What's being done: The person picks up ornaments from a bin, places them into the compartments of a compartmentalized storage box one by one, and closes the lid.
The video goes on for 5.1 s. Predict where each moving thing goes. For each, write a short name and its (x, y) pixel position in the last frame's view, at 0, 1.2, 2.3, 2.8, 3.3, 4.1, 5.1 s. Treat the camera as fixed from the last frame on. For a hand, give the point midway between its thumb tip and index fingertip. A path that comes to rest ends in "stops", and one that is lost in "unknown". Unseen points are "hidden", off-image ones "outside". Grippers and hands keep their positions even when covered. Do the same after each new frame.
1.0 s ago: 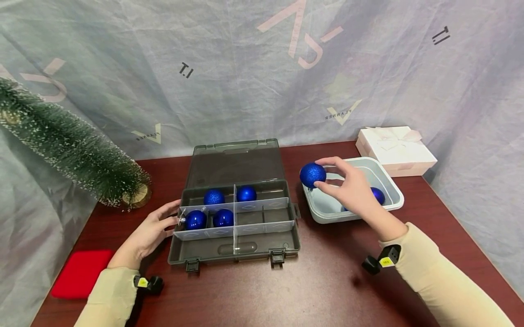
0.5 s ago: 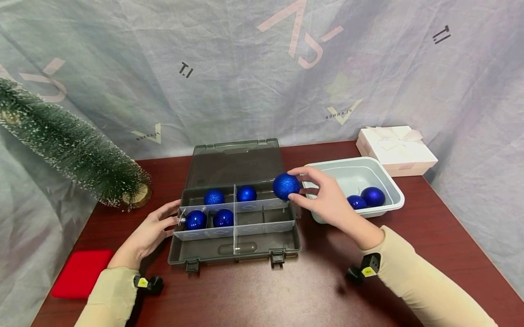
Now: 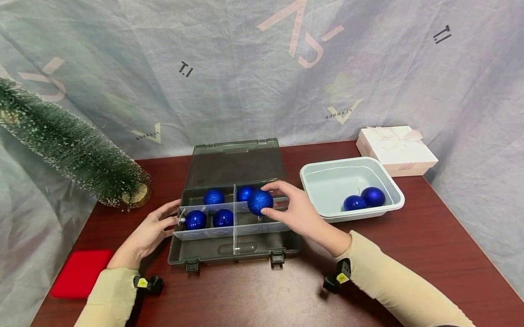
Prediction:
glittery blue ball ornament: (260, 203) (248, 217) stops
shiny blue ball ornament: (355, 203) (355, 203) (355, 203) (355, 203) (354, 202) (351, 201) (331, 184)
right hand: (264, 201) (255, 214) (312, 188) (345, 188) (351, 200) (350, 200) (335, 182)

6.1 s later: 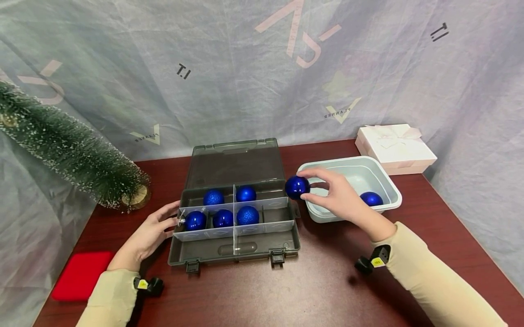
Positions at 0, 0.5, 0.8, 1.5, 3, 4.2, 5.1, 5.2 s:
shiny blue ball ornament: (297, 188) (281, 200) (278, 208) (279, 212) stops
matte blue ball ornament: (370, 200) (370, 200) (370, 200) (370, 200) (370, 200) (365, 196) (353, 182) (350, 181)
right hand: (302, 187) (283, 198) (279, 207) (278, 210) (347, 172) (362, 199) (352, 178) (351, 176)

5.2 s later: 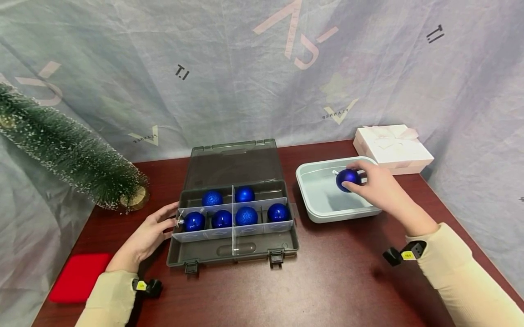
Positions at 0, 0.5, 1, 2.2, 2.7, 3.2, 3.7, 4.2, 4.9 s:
matte blue ball ornament: (348, 181) (325, 179) (288, 198) (218, 240) (216, 242) (217, 245) (207, 246) stops
left hand: (180, 211) (181, 211) (180, 211) (180, 211) (181, 211) (182, 212) (178, 203) (173, 165) (178, 158)
right hand: (349, 176) (328, 177) (289, 198) (217, 240) (214, 243) (215, 245) (233, 212) (269, 150) (288, 143)

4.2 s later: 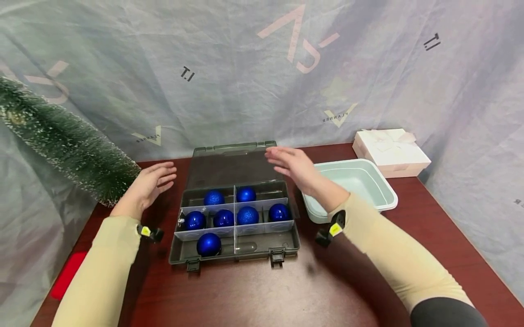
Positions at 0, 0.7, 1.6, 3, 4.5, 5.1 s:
translucent gray storage box lid: (235, 165) (235, 165) (233, 154) (225, 154) (235, 205) (236, 212)
left hand: (177, 165) (181, 158) (186, 154) (169, 155) (175, 215) (175, 219)
right hand: (272, 151) (289, 144) (280, 142) (293, 141) (301, 201) (300, 205)

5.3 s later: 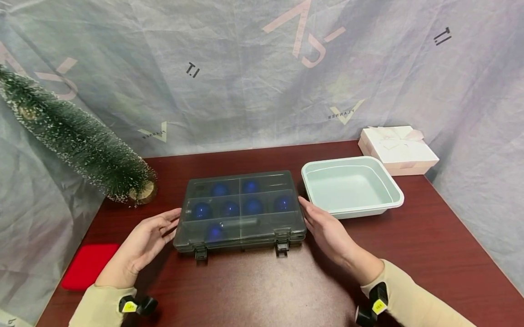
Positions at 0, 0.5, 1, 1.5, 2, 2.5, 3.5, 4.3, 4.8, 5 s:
left hand: (180, 215) (179, 215) (236, 217) (274, 235) (273, 233) stops
right hand: (305, 204) (300, 214) (300, 214) (300, 214) (301, 214) (302, 232) (292, 253) (284, 234) stops

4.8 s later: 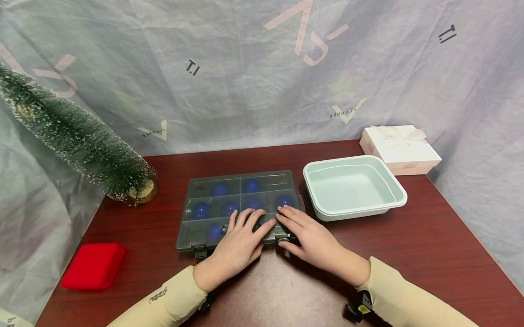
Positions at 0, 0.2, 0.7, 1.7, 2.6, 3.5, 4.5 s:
left hand: (272, 231) (271, 231) (271, 232) (187, 222) stops
right hand: (280, 230) (281, 232) (282, 232) (282, 232) (248, 243) (211, 261) (201, 250)

